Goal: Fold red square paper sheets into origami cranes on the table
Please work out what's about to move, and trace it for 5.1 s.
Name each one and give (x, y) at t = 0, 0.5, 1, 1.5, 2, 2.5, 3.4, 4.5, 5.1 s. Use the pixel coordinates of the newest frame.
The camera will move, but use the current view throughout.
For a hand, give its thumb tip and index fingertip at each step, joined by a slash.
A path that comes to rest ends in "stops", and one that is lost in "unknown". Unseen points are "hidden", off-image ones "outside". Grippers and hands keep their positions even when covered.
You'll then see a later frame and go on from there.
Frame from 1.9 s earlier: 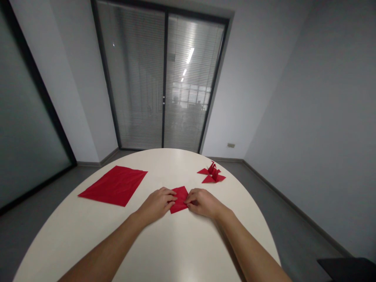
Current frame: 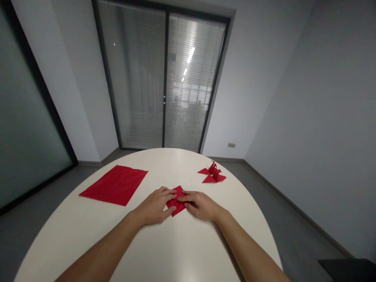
partly folded red origami paper: (177, 201) (178, 201) (178, 202) (179, 201) (178, 198) (180, 198) (180, 198) (183, 209) (183, 211)
right hand: (187, 205)/(174, 200) (183, 204)/(178, 199) (188, 201)/(179, 198) (193, 194)/(184, 189) (185, 199)/(178, 197) (182, 206)/(180, 196) (184, 202)/(180, 188) (186, 200)/(184, 198) (192, 206)/(183, 202)

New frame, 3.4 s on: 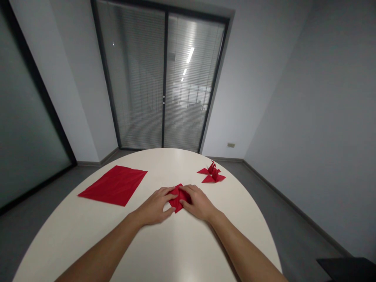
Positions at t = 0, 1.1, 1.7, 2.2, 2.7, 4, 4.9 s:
partly folded red origami paper: (179, 197) (181, 209) (181, 211) (181, 210) (180, 210) (178, 207) (177, 211)
left hand: (174, 208)/(180, 196) (177, 201)/(179, 198) (176, 201)/(178, 200) (177, 201)/(179, 199) (170, 202)/(177, 200) (171, 192)/(172, 192) (169, 190)/(175, 184)
right hand: (182, 201)/(178, 188) (184, 200)/(182, 197) (190, 206)/(181, 202) (191, 205)/(185, 204) (191, 202)/(188, 201) (184, 193)/(185, 196) (182, 190)/(183, 194)

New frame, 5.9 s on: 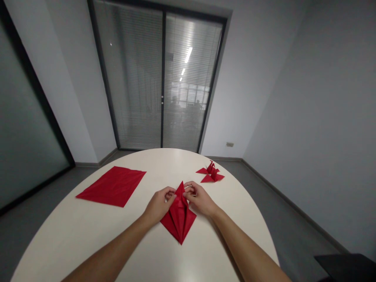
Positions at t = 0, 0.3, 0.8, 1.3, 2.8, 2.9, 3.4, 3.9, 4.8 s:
partly folded red origami paper: (179, 214) (180, 213) (179, 208) (180, 208) (179, 199) (179, 199) (179, 196) (178, 194) (179, 190)
left hand: (176, 195)/(178, 194) (174, 197)/(176, 194) (174, 200)/(180, 195) (176, 204)/(181, 202) (179, 213)/(185, 200) (179, 213)/(185, 198) (176, 209)/(182, 202) (172, 203)/(179, 201) (171, 189)/(172, 189)
right hand: (182, 194)/(183, 189) (183, 193)/(183, 190) (184, 198)/(183, 195) (185, 198)/(182, 196) (184, 208)/(179, 189) (184, 212)/(179, 190) (183, 210)/(177, 196) (182, 209)/(178, 196) (187, 189)/(189, 187)

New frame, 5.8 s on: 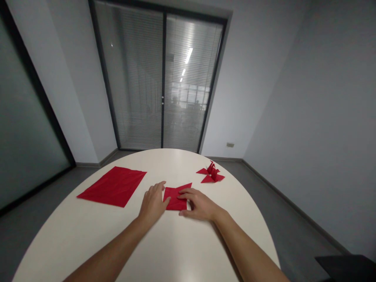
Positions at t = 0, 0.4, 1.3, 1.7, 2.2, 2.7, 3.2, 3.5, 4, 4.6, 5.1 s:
left hand: (167, 196)/(167, 187) (175, 206)/(177, 205) (172, 203)/(181, 199) (176, 208)/(183, 203) (177, 216)/(182, 205) (178, 218)/(182, 210) (178, 217)/(185, 203) (178, 216)/(186, 207) (177, 212)/(185, 208) (166, 195)/(173, 192) (173, 199)/(177, 199)
right hand: (180, 216)/(177, 198) (184, 209)/(181, 200) (186, 196)/(182, 192) (187, 197)/(185, 187) (192, 202)/(186, 198) (190, 203)/(185, 199) (187, 197)/(188, 199) (187, 197)/(187, 195) (184, 202)/(181, 200) (183, 209)/(179, 195) (189, 210)/(178, 201)

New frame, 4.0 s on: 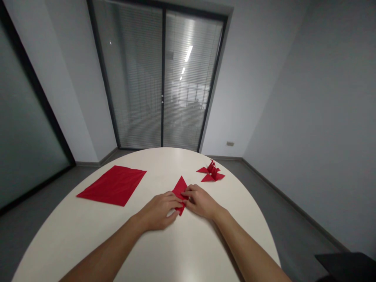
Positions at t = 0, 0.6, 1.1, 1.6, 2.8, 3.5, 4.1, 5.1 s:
left hand: (177, 211)/(185, 207) (166, 194)/(173, 191) (173, 198)/(177, 198) (172, 196)/(175, 190) (178, 207)/(179, 194) (175, 205)/(180, 194) (179, 209)/(179, 194) (180, 206)/(183, 193)
right hand: (184, 201)/(181, 199) (183, 208)/(179, 194) (189, 209)/(178, 200) (187, 210)/(178, 198) (184, 206)/(179, 201) (182, 211)/(180, 200) (181, 209)/(178, 193) (181, 208)/(180, 190)

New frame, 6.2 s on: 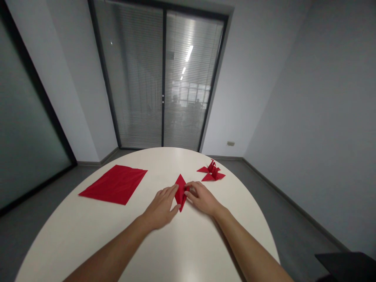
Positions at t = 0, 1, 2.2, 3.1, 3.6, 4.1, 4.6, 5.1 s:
partly folded red origami paper: (180, 193) (179, 196) (180, 196) (180, 198) (181, 199) (180, 201) (182, 204) (183, 206)
left hand: (178, 205)/(180, 187) (178, 197)/(179, 189) (173, 195)/(177, 194) (172, 190)/(173, 188) (172, 188)/(175, 187) (172, 188)/(172, 189) (174, 192)/(175, 193) (174, 191)/(176, 191)
right hand: (186, 192)/(184, 188) (191, 199)/(187, 198) (191, 195)/(185, 193) (186, 187)/(187, 186) (186, 188)/(186, 188) (186, 186)/(185, 190) (184, 189)/(183, 188) (184, 185)/(182, 187)

